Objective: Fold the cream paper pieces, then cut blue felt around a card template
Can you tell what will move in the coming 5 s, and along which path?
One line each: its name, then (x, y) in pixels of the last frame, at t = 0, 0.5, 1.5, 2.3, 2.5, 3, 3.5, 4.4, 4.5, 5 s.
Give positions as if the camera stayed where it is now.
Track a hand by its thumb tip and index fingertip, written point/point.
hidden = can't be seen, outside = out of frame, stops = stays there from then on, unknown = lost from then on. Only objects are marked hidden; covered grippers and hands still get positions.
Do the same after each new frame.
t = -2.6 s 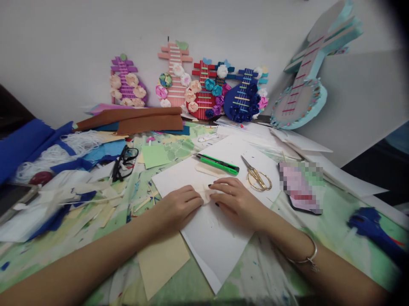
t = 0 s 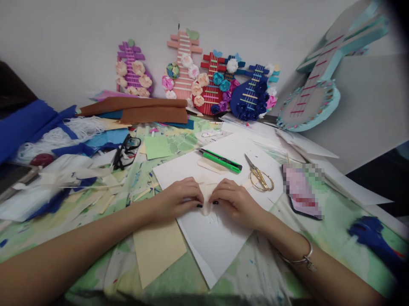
left hand: (201, 201)/(203, 208) (200, 198)/(204, 197) (202, 196)/(203, 198) (202, 197)/(208, 202) (201, 197)/(207, 203) (202, 196)/(207, 203) (201, 196)/(207, 203) (201, 205)/(208, 208) (201, 207)/(210, 208) (201, 210)/(205, 210)
right hand: (220, 198)/(209, 205) (213, 200)/(207, 195) (215, 200)/(208, 197) (214, 200)/(210, 196) (218, 200)/(211, 201) (215, 214)/(206, 216) (225, 206)/(219, 211) (220, 210)/(214, 212) stops

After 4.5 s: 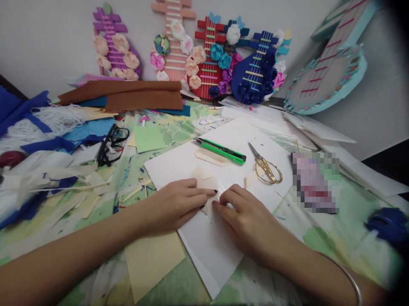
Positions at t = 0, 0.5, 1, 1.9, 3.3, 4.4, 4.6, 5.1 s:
left hand: (200, 206)/(210, 206) (200, 209)/(206, 209) (199, 211)/(209, 207) (200, 198)/(205, 195) (200, 201)/(205, 207) (199, 201)/(202, 201) (193, 196)/(201, 198) (183, 188)/(195, 193)
right hand: (222, 210)/(215, 211) (224, 209)/(215, 211) (219, 226)/(210, 229) (220, 208)/(210, 211) (218, 217)/(206, 220) stops

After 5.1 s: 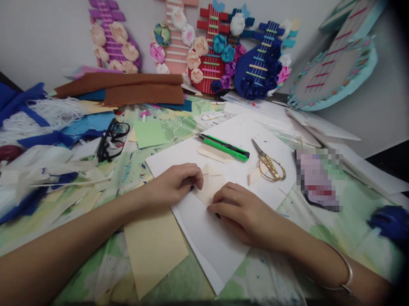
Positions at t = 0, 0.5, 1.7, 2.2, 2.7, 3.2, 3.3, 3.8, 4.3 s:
left hand: (187, 185)/(198, 190) (199, 192)/(203, 192) (203, 210)/(207, 212) (206, 213)/(210, 217) (205, 212)/(211, 218) stops
right hand: (223, 215)/(209, 215) (213, 216)/(208, 215) (219, 199)/(218, 193) (221, 197)/(218, 197) stops

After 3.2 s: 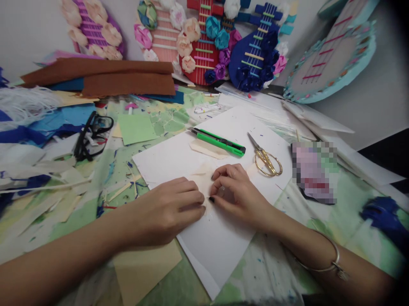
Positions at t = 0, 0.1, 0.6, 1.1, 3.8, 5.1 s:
small cream paper piece: (204, 183) (205, 183) (204, 182) (205, 182) (215, 185) (207, 175)
left hand: (199, 213)/(204, 218) (199, 213)/(204, 219) (198, 212)/(204, 219) (196, 212)/(203, 217) (200, 203)/(213, 200) (195, 187)/(199, 192)

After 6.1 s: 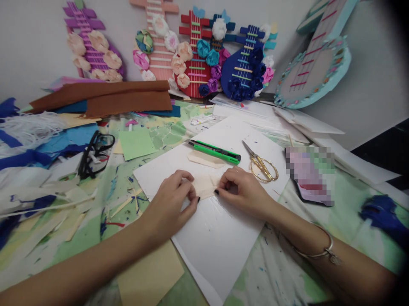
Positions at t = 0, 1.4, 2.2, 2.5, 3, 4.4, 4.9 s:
small cream paper piece: (204, 186) (205, 187) (206, 187) (204, 188) (202, 195) (206, 193) (206, 193)
left hand: (193, 195)/(193, 198) (192, 209)/(206, 205) (187, 211)/(196, 214) (183, 208)/(194, 210) (178, 205)/(204, 197) (190, 198)/(198, 199) (192, 199)/(194, 204)
right hand: (220, 190)/(223, 192) (225, 193)/(222, 201) (232, 188)/(230, 200) (233, 188)/(227, 197) (232, 184)/(216, 161) (223, 191)/(217, 193) (223, 194)/(220, 194)

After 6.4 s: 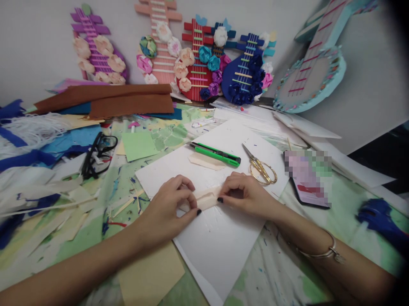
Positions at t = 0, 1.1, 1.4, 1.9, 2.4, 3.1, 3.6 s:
left hand: (193, 206)/(195, 211) (193, 205)/(203, 205) (202, 211)/(211, 209) (200, 213)/(209, 211) (190, 219)/(204, 219) (182, 223)/(193, 231) (191, 201)/(198, 193)
right hand: (221, 198)/(221, 201) (222, 198)/(223, 202) (219, 201)/(212, 203) (218, 207)/(211, 211) (229, 210)/(228, 215) (235, 207)/(235, 215) (234, 207)/(233, 215)

